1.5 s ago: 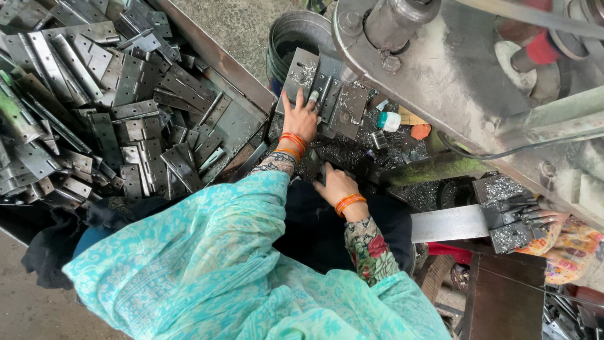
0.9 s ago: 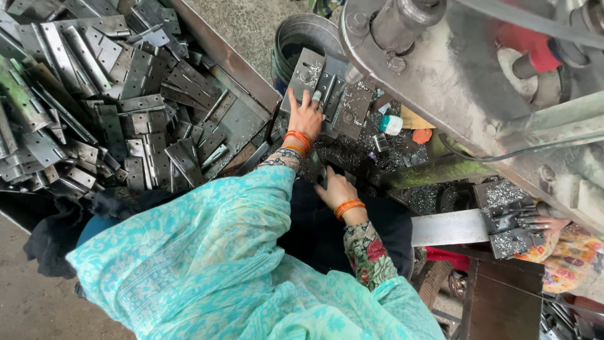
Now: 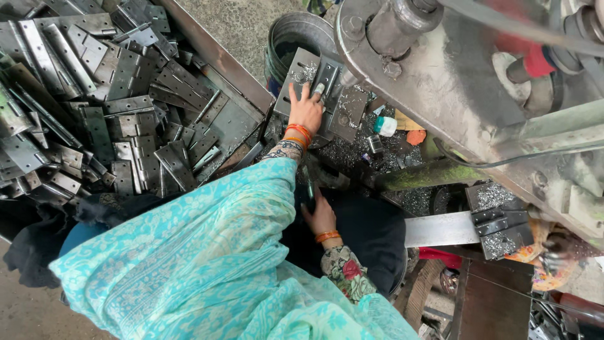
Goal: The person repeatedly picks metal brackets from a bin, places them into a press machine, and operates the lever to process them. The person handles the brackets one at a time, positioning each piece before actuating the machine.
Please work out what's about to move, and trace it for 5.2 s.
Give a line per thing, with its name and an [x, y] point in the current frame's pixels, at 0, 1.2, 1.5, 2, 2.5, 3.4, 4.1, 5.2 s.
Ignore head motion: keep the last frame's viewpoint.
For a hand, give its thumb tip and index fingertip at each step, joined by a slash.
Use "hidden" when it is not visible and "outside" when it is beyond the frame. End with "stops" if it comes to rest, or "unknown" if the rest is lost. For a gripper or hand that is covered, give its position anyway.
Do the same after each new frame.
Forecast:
bent metal press lever: [308, 184] [311, 175] [312, 180] [296, 153] [299, 153] [300, 155] [312, 167] [311, 170]
steel hinge bracket: [327, 83] [332, 75] [334, 70] [328, 73] [328, 73] [328, 73] [328, 73] hidden
steel hinge bracket: [176, 166] [176, 166] [176, 166] [176, 166] [164, 159] [187, 127] [312, 109] [319, 94]
left hand: [322, 107]/[321, 102] [324, 99]/[321, 95] [325, 98]/[321, 92] [228, 132]/[215, 118] [185, 159]/[172, 149] [191, 132]/[180, 120] [298, 119]/[304, 101] [310, 117]/[306, 115]
right hand: [302, 203]/[317, 181] [307, 198]/[321, 177] [305, 202]/[320, 179] [311, 181]/[321, 167] [309, 182]/[323, 161] [308, 185]/[323, 165] [307, 188]/[322, 167] [307, 192]/[319, 171]

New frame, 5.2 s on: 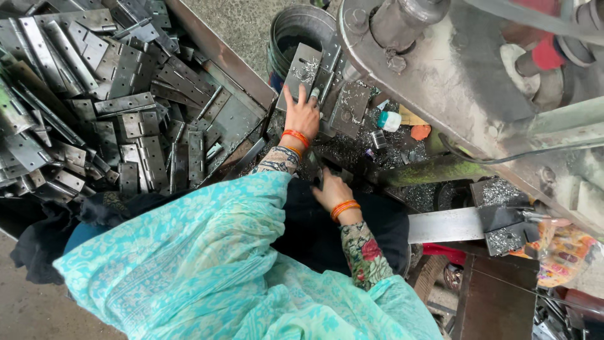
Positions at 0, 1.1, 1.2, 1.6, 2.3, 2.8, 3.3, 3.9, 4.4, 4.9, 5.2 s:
bent metal press lever: [317, 168] [319, 167] [320, 166] [311, 178] [312, 174] [311, 163] [311, 163] [307, 179] [310, 177] [314, 171] [312, 177]
steel hinge bracket: [325, 92] [333, 79] [334, 73] [335, 69] [313, 118] [313, 127] [316, 114] [321, 104] [323, 95] [329, 83] [329, 83]
left hand: [316, 115]/[312, 113] [321, 107]/[320, 100] [323, 101]/[319, 98] [323, 96]/[322, 91] [298, 144]/[298, 139] [281, 126]/[280, 121] [306, 121]/[299, 101] [301, 132]/[305, 123] [313, 118]/[310, 114] [322, 107]/[320, 100] [318, 113]/[318, 107]
right hand: [313, 190]/[325, 168] [315, 187]/[328, 167] [315, 185]/[328, 165] [307, 198]/[321, 177] [306, 192]/[321, 171] [334, 144]/[339, 131] [323, 140]/[326, 132] [300, 206]/[318, 179] [304, 200]/[320, 177] [308, 193]/[322, 174] [305, 198]/[320, 178]

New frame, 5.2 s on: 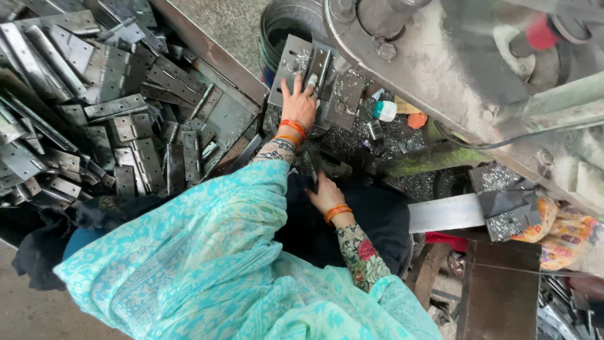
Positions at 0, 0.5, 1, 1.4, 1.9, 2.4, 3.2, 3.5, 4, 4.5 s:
bent metal press lever: [311, 170] [308, 178] [310, 165] [310, 164] [292, 148] [301, 148] [295, 149] [297, 151] [303, 158] [304, 165]
steel hinge bracket: [322, 75] [323, 76] [323, 60] [320, 59] [313, 68] [313, 68] hidden hidden hidden hidden
steel hinge bracket: [192, 156] [192, 156] [192, 156] [192, 156] [192, 156] [220, 138] [209, 121] [287, 90] [327, 99] [333, 94]
left hand: [313, 106]/[312, 99] [314, 106]/[311, 101] [316, 90]/[312, 83] [299, 98]/[299, 90] [205, 154]/[188, 142] [208, 142]/[202, 129] [201, 122]/[184, 110] [266, 109]/[262, 89] [296, 130]/[301, 121] [294, 123]/[293, 117]
right hand: [305, 191]/[318, 170] [302, 196]/[316, 173] [306, 189]/[318, 167] [305, 188]/[318, 164] [301, 180]/[314, 158] [301, 180]/[316, 159] [297, 184]/[312, 163] [297, 186]/[312, 163] [298, 186]/[314, 162] [298, 194]/[313, 170]

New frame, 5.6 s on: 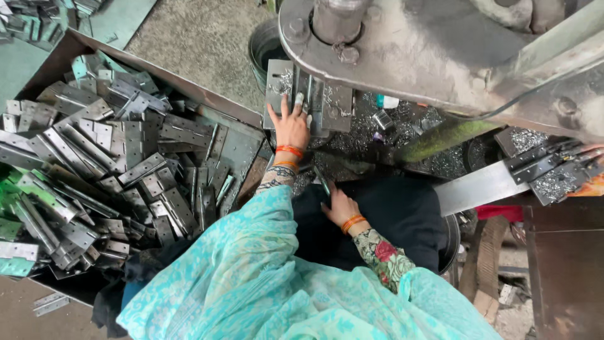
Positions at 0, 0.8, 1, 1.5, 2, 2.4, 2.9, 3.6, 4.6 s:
bent metal press lever: [321, 179] [319, 167] [322, 181] [319, 171] [317, 171] [319, 166] [319, 166] [319, 179] [322, 184]
steel hinge bracket: [308, 97] [306, 87] [307, 87] [303, 96] [301, 117] [311, 130] [307, 120] [303, 111] [304, 89]
left hand: [304, 126]/[305, 120] [299, 106]/[299, 101] [303, 105]/[302, 100] [303, 121]/[299, 118] [296, 144]/[295, 137] [289, 133]/[285, 129] [305, 145]/[296, 129] [301, 137]/[299, 129] [308, 113]/[307, 108]
right hand: [323, 208]/[332, 183] [323, 196]/[331, 170] [323, 205]/[331, 180] [321, 195]/[331, 169] [319, 193]/[328, 167] [335, 137]/[340, 125] [317, 150]/[315, 136] [324, 209]/[333, 178] [323, 206]/[333, 179]

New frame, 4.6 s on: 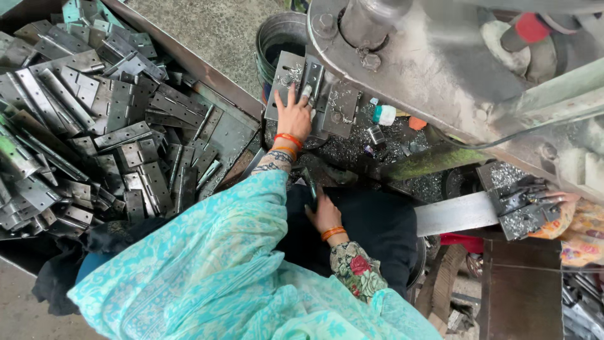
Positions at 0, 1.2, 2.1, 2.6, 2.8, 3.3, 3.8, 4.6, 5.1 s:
bent metal press lever: [310, 184] [314, 178] [298, 158] [300, 155] stops
steel hinge bracket: [316, 87] [319, 74] [320, 68] stops
steel hinge bracket: [187, 187] [187, 187] [187, 187] [198, 164] [199, 158] [198, 156] [201, 149] stops
left hand: [310, 112]/[310, 107] [316, 104]/[309, 99] [217, 156]/[202, 141] [213, 160]/[211, 149] [217, 149]/[218, 138] [213, 154]/[208, 142] [214, 145]/[204, 135] [216, 153]/[211, 142] [216, 155]/[210, 142]
right hand: [305, 206]/[320, 181] [311, 201]/[324, 177] [316, 186]/[326, 163] stops

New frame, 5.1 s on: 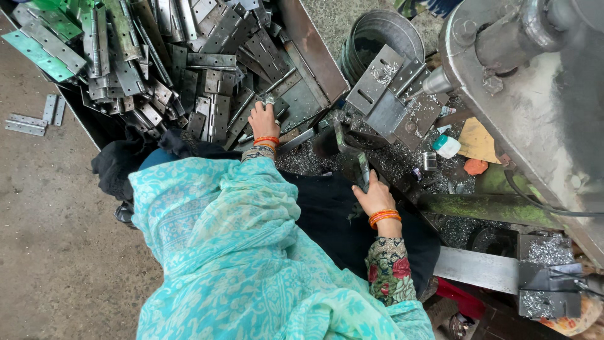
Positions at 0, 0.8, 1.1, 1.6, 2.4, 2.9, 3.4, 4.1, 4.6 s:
bent metal press lever: [355, 151] [357, 155] [372, 172] stops
steel hinge bracket: [269, 111] [279, 111] [343, 126] [370, 152] [365, 163] [380, 163] [364, 169] [384, 147] [392, 125]
left hand: [270, 120]/[271, 107] [278, 116]/[271, 98] [331, 125]/[322, 103] [363, 146]/[355, 128] [360, 149]/[355, 134] [360, 148]/[356, 128] [361, 145]/[349, 129] [356, 130]/[345, 110] [357, 148]/[360, 132]
right hand: [354, 187]/[374, 169] [352, 189]/[373, 172] [348, 165]/[369, 141] [370, 163]/[367, 151] [375, 166]/[361, 162] [384, 166]/[385, 160] [377, 170]/[376, 161] [384, 157]/[375, 153] [371, 167]/[383, 155]

